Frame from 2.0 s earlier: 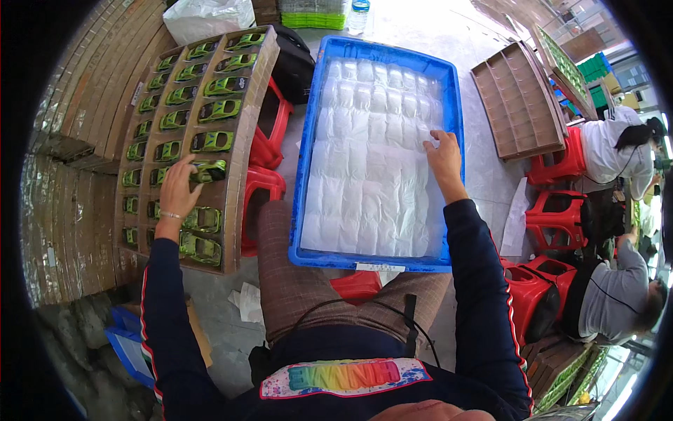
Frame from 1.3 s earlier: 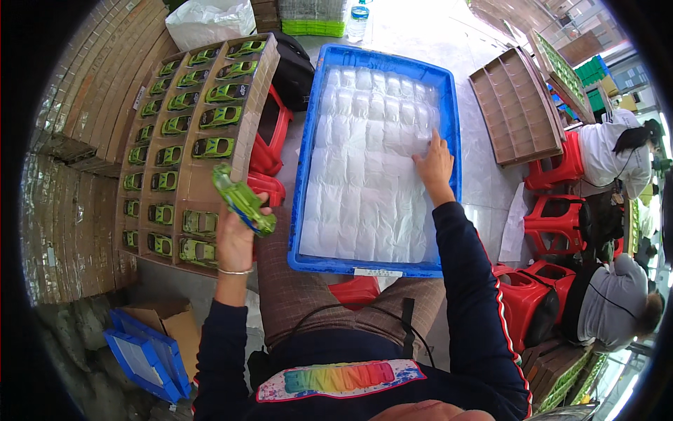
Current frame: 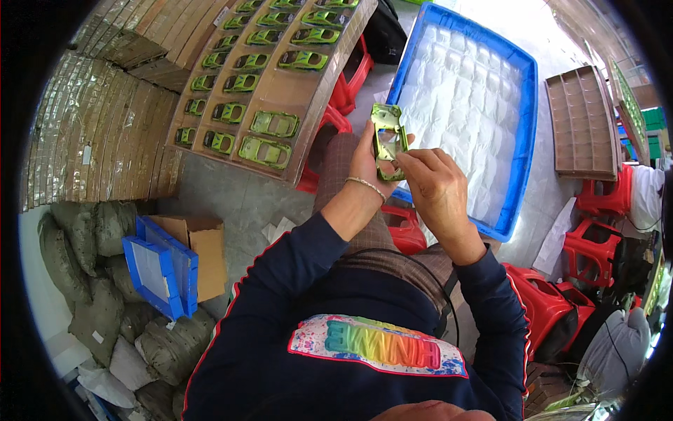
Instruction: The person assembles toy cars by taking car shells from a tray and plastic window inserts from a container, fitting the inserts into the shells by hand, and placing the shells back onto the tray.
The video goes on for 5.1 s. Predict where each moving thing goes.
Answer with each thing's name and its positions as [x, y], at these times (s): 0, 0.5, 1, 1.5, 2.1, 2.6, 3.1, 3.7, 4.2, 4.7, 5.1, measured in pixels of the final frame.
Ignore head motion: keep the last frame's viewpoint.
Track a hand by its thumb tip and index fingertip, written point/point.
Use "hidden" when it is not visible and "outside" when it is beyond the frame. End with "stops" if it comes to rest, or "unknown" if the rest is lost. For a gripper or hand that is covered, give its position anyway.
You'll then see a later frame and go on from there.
green toy car shell: [388, 141] [392, 141] [397, 141] [401, 146] [394, 135] [404, 140] [391, 136] [287, 88] stops
clear plastic window insert: [394, 158] [392, 156] [397, 154] [399, 158] [391, 148] [403, 147] [392, 143] [290, 90] [288, 91] hidden hidden
left hand: [366, 122]/[396, 122] [372, 125]/[402, 127] [376, 124]/[407, 127] [381, 130]/[407, 137] [380, 129]/[397, 128] [393, 148]/[393, 122] [389, 145]/[382, 127] [284, 91]/[278, 84] [286, 85]/[281, 95] [290, 66]/[292, 50] [306, 52]/[286, 52]
right hand: [408, 168]/[406, 160] [403, 172]/[400, 167] [408, 171]/[408, 166] [406, 178]/[399, 170] [411, 175]/[394, 159] [401, 151]/[405, 140] [401, 147]/[401, 132] [425, 147]/[430, 126] [480, 158]/[479, 148] [510, 142]/[509, 137] [508, 124]/[515, 129]

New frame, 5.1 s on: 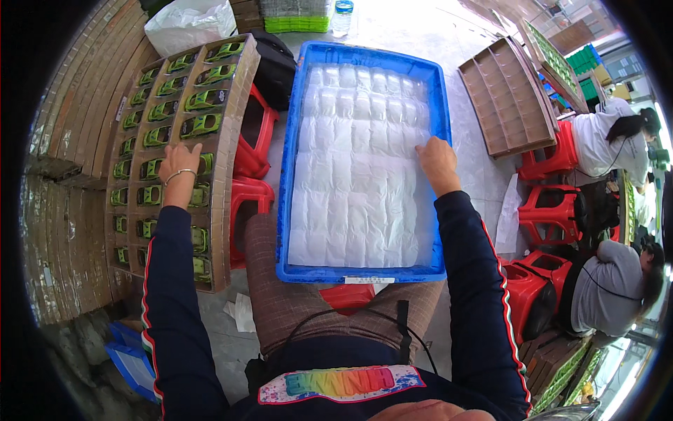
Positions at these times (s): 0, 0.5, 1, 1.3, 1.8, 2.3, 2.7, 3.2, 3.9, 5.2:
green toy car shell: [202, 163] [208, 158] [208, 159] [198, 159] [194, 154] [186, 171] [245, 195] [304, 213] [308, 235] [317, 237]
clear plastic window insert: [422, 151] [428, 136] [428, 134] [426, 130] [429, 132] [430, 121] [438, 114] [336, 225] [309, 256] [314, 259]
left hand: [197, 144]/[180, 148] [204, 150]/[188, 145] [213, 145]/[204, 146] [197, 147]/[182, 153] [197, 139]/[173, 151] [170, 157]/[173, 155] [228, 177]/[245, 166] [277, 189]/[303, 177] [284, 211]/[314, 203] [297, 216]/[325, 212]
right hand: [420, 149]/[429, 150] [427, 139]/[429, 132] [430, 137]/[430, 134] [429, 134]/[430, 132] [428, 136]/[429, 136] [430, 127]/[429, 129] [447, 124]/[447, 117] [339, 235]/[334, 206] [337, 270]/[322, 260] [332, 279]/[325, 269]

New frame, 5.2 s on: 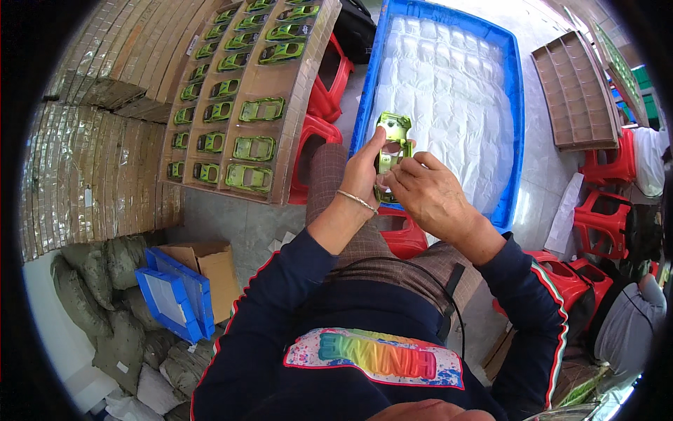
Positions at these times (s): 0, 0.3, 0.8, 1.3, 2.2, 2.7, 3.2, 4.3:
green toy car shell: [392, 155] [394, 149] [398, 140] [373, 121] [366, 116] [273, 74] [271, 80] [271, 80]
green toy car shell: [282, 53] [282, 53] [282, 53] [282, 53] [282, 53] [282, 53] [282, 53] [257, 48]
clear plastic window insert: [387, 174] [388, 168] [393, 159] [375, 137] [372, 128] [280, 76] hidden hidden
left hand: [376, 129]/[403, 134] [378, 121]/[405, 126] [383, 116]/[404, 120] [375, 131]/[378, 93] [365, 124]/[357, 101] [277, 74]/[269, 78] [262, 68]/[253, 55] [271, 53]/[249, 39]
right hand: [401, 197]/[396, 186] [406, 191]/[396, 177] [406, 184]/[401, 170] [412, 169]/[401, 153] [376, 132]/[383, 118] [449, 137]/[453, 122] [493, 94]/[492, 90] [495, 67]/[496, 67]

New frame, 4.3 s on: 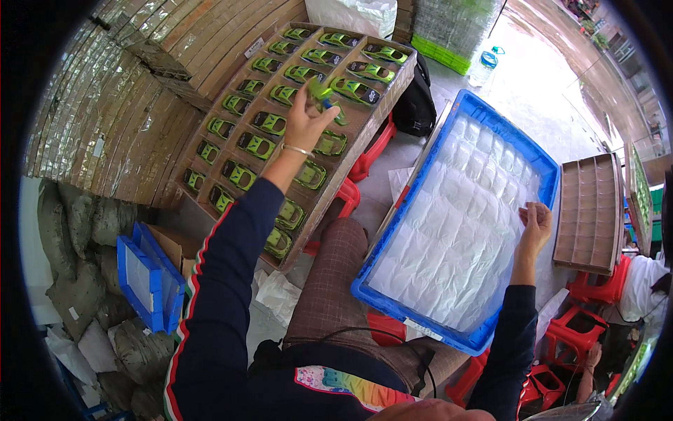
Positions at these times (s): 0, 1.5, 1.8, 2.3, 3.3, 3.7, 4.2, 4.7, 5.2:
green toy car shell: [325, 100] [420, 269] [416, 271] [419, 277] [424, 278] [418, 261] [429, 271] [400, 189] [339, 106]
clear plastic window insert: [528, 207] [415, 296] [410, 295] [412, 295] [416, 280] [410, 258] [420, 263] [396, 186] [341, 106]
left hand: [336, 112]/[320, 84] [405, 228]/[438, 237] [402, 229]/[435, 238] [405, 235]/[439, 244] [418, 247]/[440, 239] [405, 259]/[426, 217] [410, 266]/[431, 229] [391, 183]/[384, 156] [329, 112]/[325, 111]
right hand: [532, 204]/[533, 204] [427, 314]/[425, 301] [420, 317]/[418, 302] [418, 315]/[418, 302] [425, 304]/[414, 290] [418, 278]/[436, 255] [417, 265]/[429, 257] [423, 246]/[439, 219] [488, 270]/[491, 258]

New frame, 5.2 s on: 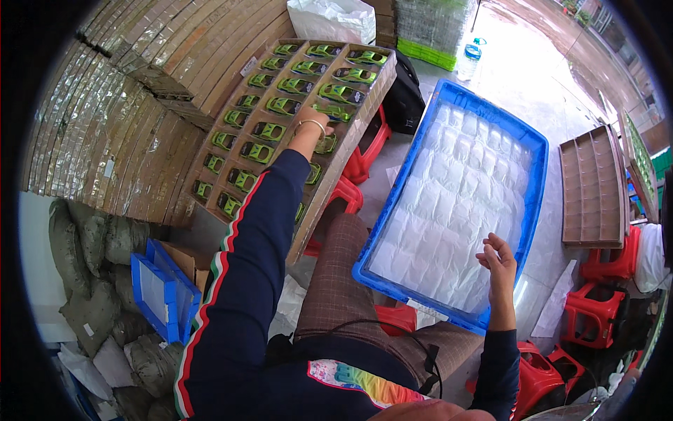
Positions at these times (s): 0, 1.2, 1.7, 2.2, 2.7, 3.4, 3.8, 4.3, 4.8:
green toy car shell: [342, 94] [351, 91] [327, 86] [430, 202] [433, 252] [426, 281] [409, 253] [411, 252] [402, 261]
clear plastic window insert: hidden [536, 173] [539, 178] [473, 225] [438, 267] [456, 250] [439, 253] [440, 259] [454, 262]
left hand: [324, 119]/[320, 118] [334, 100]/[338, 86] [305, 96]/[321, 82] [393, 161]/[429, 179] [417, 218]/[422, 220] [422, 238]/[445, 253] [393, 218]/[417, 228] [383, 210]/[429, 221] [376, 205]/[419, 226]
right hand: [489, 247]/[491, 236] [536, 186]/[536, 188] [529, 183]/[540, 181] [479, 232]/[480, 211] [433, 285]/[441, 260] [458, 259]/[459, 244] [444, 262]/[446, 250] [441, 273]/[447, 258] [454, 278]/[456, 266]

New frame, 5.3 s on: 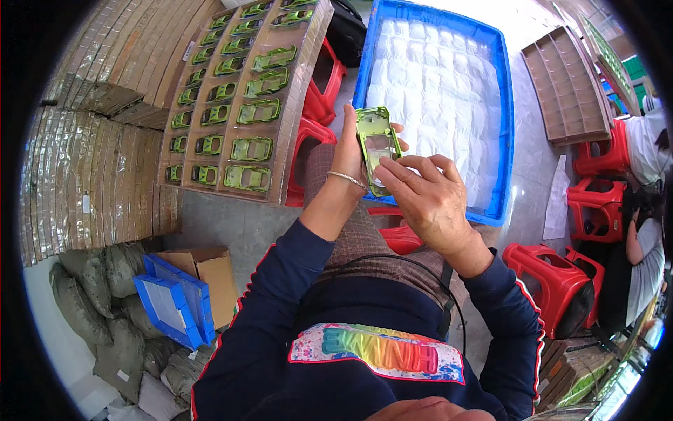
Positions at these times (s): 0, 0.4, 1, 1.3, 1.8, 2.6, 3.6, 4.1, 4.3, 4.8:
green toy car shell: [380, 149] [378, 149] [375, 145] [375, 146] [383, 144] [376, 133] [382, 134] [395, 137] [398, 136] [387, 129]
clear plastic window insert: [381, 163] [378, 163] [375, 158] [376, 158] [381, 156] [376, 145] [382, 141] [393, 144] [396, 144] [390, 136]
left hand: [341, 106]/[389, 121] [345, 106]/[393, 124] [348, 105]/[391, 121] [350, 105]/[393, 121] [358, 102]/[396, 114] [345, 97]/[382, 105] [376, 148]/[372, 104] [383, 149]/[383, 107] [383, 147]/[382, 109] [386, 129]/[374, 103]
right hand: [400, 195]/[388, 170] [395, 192]/[386, 172] [398, 188]/[391, 167] [397, 188]/[387, 164] [395, 183]/[389, 166] [395, 171]/[381, 152] [387, 151]/[385, 143] [395, 154]/[394, 148] [396, 150]/[396, 145] [400, 144]/[399, 120]

